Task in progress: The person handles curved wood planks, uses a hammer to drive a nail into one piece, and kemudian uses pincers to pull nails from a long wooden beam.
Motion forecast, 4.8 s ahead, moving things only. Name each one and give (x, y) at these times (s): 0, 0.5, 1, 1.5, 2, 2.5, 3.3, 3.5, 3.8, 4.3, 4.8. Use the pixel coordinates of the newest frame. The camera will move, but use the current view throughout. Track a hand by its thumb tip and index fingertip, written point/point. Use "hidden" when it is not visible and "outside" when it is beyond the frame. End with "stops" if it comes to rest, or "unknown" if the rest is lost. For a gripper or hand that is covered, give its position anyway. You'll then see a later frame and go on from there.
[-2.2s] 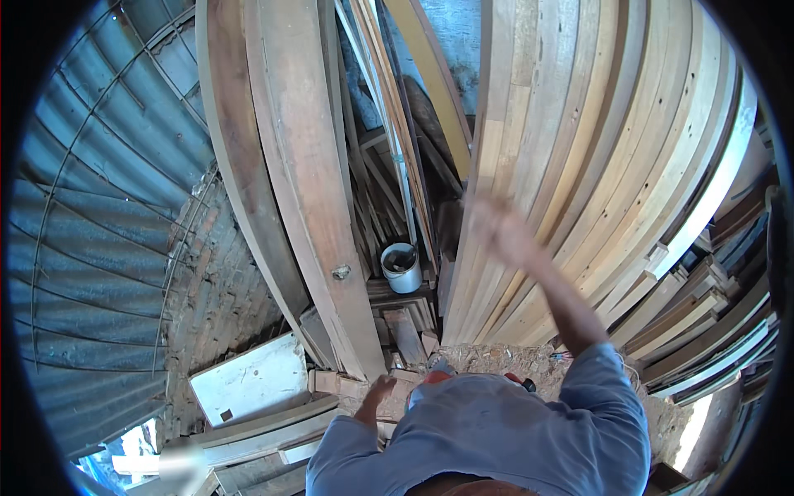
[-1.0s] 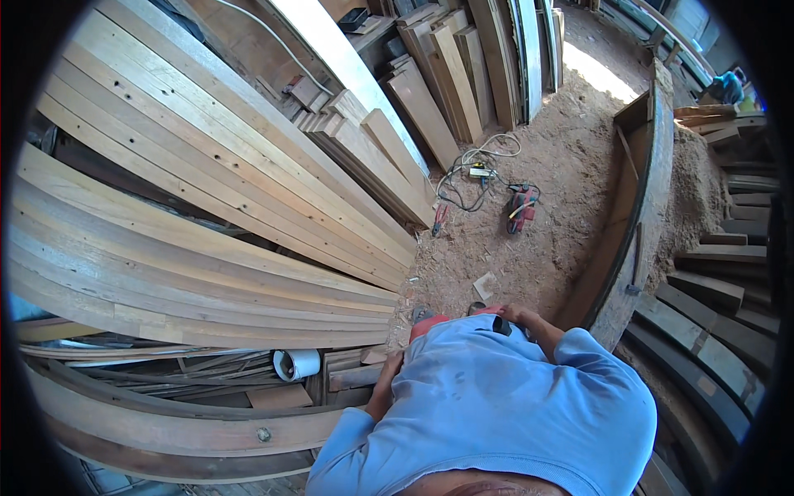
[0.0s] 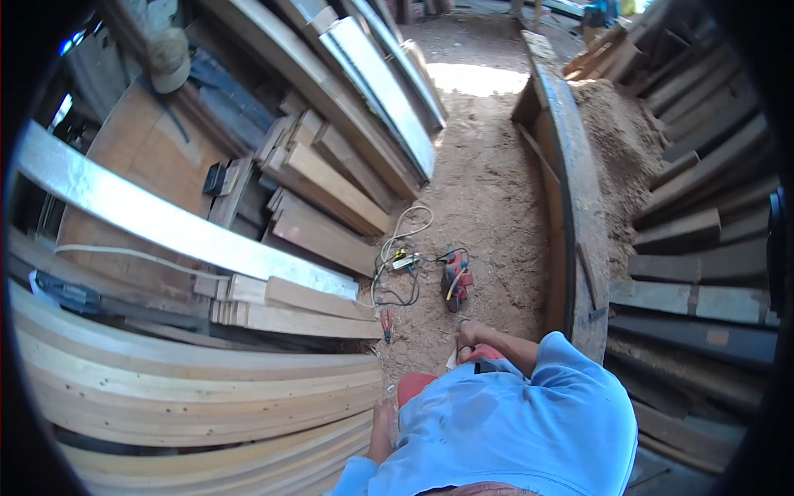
red-handled pliers: (387, 325) (387, 325) (387, 325) (387, 325) (399, 336) (413, 343) (428, 314) (463, 304) (523, 289) (572, 283) (604, 297)
left hand: (391, 397)/(393, 401) (403, 381)/(395, 380) (424, 395)/(406, 396) (414, 389)/(395, 394) (402, 397)/(386, 399) (408, 380)/(396, 375) (430, 323)/(432, 319) (461, 309)/(462, 307) (516, 297)/(513, 297) (566, 288)/(563, 290) (572, 284)/(585, 280)
right hand: (458, 336)/(462, 336) (455, 325)/(458, 324) (441, 334)/(448, 328) (404, 324)/(399, 321) (407, 333)/(409, 329) (414, 346)/(421, 348) (428, 324)/(426, 331) (465, 310)/(461, 316) (527, 300)/(522, 305) (567, 291)/(556, 296) (597, 301)/(592, 303)

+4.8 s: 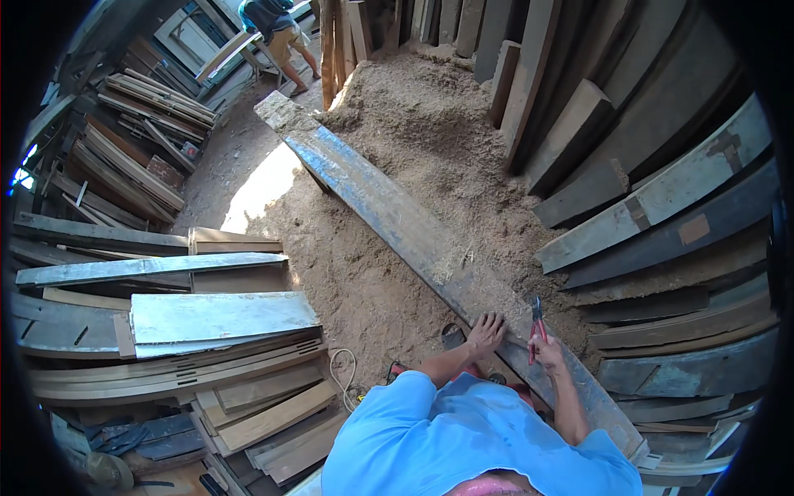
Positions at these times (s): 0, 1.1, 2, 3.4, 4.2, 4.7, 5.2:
red-handled pliers: (537, 326) (517, 327) (515, 312) (516, 317) (511, 324) (510, 320) (519, 320)
wooden-handled hammer: hidden (439, 270) (463, 283) stops
left hand: (497, 339)/(505, 321) (434, 306)/(429, 294) (521, 322)/(520, 331) (528, 326)/(527, 330) (514, 331)/(511, 339) (511, 330)/(501, 337) (508, 338)/(504, 360)
right hand: (533, 337)/(530, 342) (521, 348)/(516, 345) (526, 318)/(512, 329) (520, 330)/(513, 329) (518, 338)/(512, 343) (521, 329)/(513, 340) (526, 322)/(517, 339)

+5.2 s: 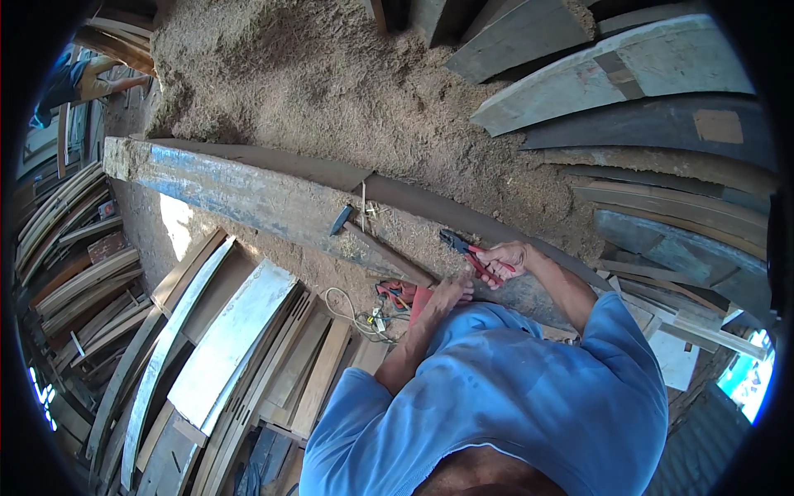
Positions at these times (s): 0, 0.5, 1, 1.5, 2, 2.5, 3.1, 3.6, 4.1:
red-handled pliers: (470, 252) (466, 250) (464, 252) (468, 253) (469, 254) (471, 247) (522, 234) stops
left hand: (466, 265)/(472, 282) (466, 253)/(489, 262) (477, 254)/(491, 263) (490, 262)/(487, 267) (489, 266)/(490, 271) (478, 257)/(479, 259) (458, 248)/(435, 223) (492, 265)/(486, 240) (454, 261)/(452, 239)
right hand: (479, 254)/(476, 273) (477, 254)/(473, 273) (475, 264)/(476, 276) (479, 272)/(470, 274) (476, 276)/(470, 278) (482, 266)/(474, 266) (527, 251)/(521, 247) (523, 240)/(519, 240) (523, 245)/(520, 245)

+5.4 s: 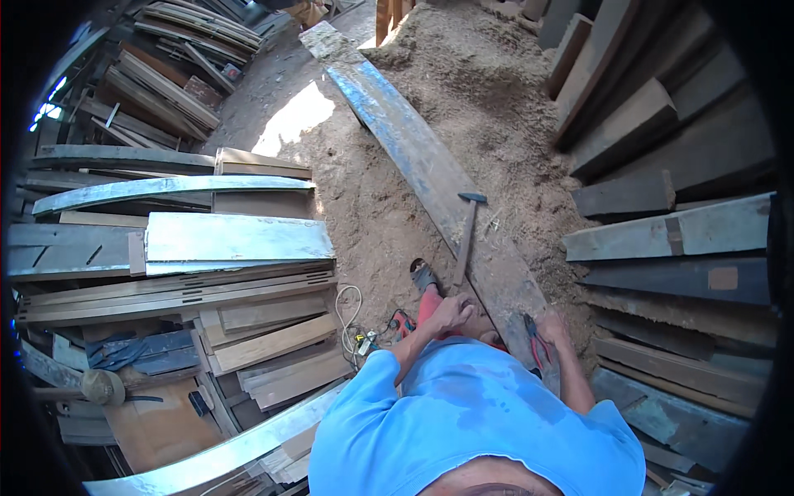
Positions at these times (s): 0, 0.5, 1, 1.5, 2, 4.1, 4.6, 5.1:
left hand: (471, 307)/(472, 298) (371, 275)/(372, 268) (321, 197)/(324, 195) (287, 185)/(292, 189) (260, 138)/(262, 143) (250, 12)/(254, 13) (241, 8)/(244, 9) (240, 10)/(244, 11)
right hand: (534, 318)/(544, 310) (428, 237)/(437, 229) (377, 181)/(385, 184) (304, 100)/(312, 101) (289, 69)/(294, 71) outside outside outside

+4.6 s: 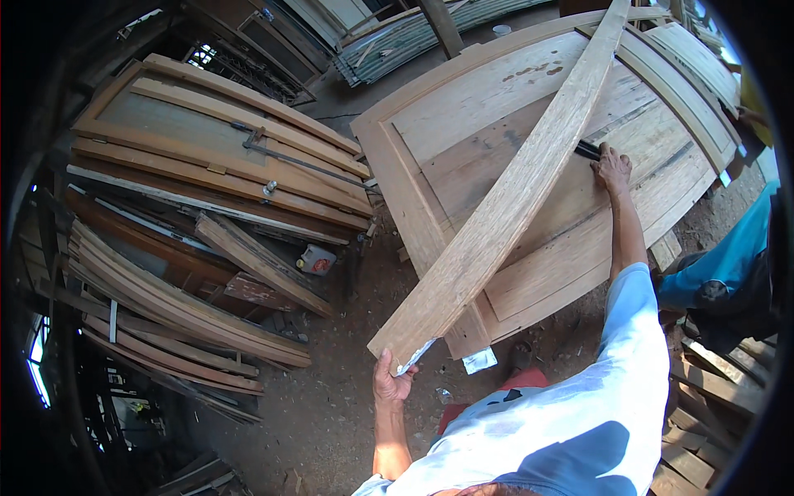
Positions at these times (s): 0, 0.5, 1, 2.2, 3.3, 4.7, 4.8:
black metal pincers: (588, 150) (588, 187) (577, 397) outside outside outside outside
long narrow wooden plank: (527, 180) (557, 204) (481, 305) outside hidden hidden hidden
left hand: (385, 351)/(396, 342) (375, 331)/(390, 325) (399, 317)/(419, 314) (512, 478)/(514, 473) outside unknown
right hand: (597, 164)/(601, 151) (579, 210)/(584, 216) (572, 392)/(565, 395) outside outside outside outside

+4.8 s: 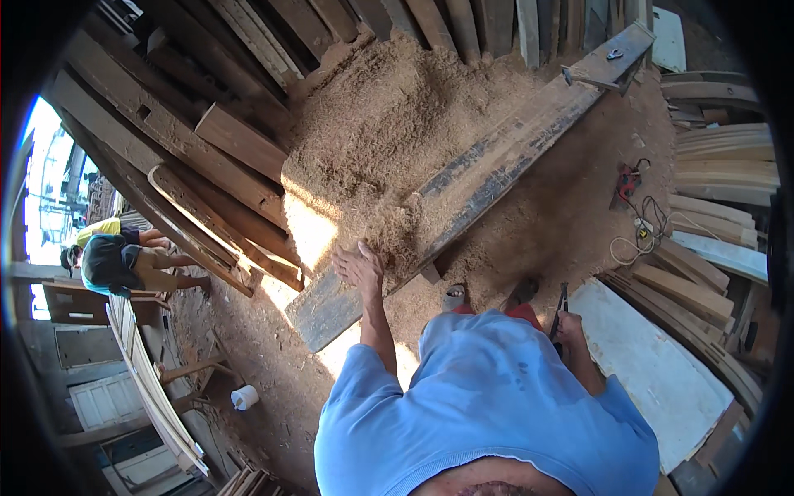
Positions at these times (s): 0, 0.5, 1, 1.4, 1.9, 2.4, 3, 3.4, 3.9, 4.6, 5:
black metal pincers: (561, 312) (603, 247) (581, 207) (575, 182) (564, 168) (578, 173) (593, 171) (602, 170) (611, 168) (643, 134) (637, 93)
left hand: (364, 240)/(338, 245) (370, 252)/(345, 266) (371, 238)/(353, 258) (354, 231)/(341, 250) (399, 226)/(377, 245) (410, 184)/(385, 187) (417, 188)/(394, 190) (498, 185)/(472, 175) (511, 181)/(484, 181) (545, 121)/(521, 111) (592, 102)/(590, 85)
right hand: (559, 311)/(560, 318) (598, 249)/(600, 253) (582, 210)/(586, 215) (570, 182)/(574, 186) (562, 174)/(568, 177) (577, 175)/(582, 179) (597, 163)/(601, 168) (605, 158)/(610, 164) (612, 171)/(614, 177) (645, 141)/(645, 140) (643, 103)/(643, 105)

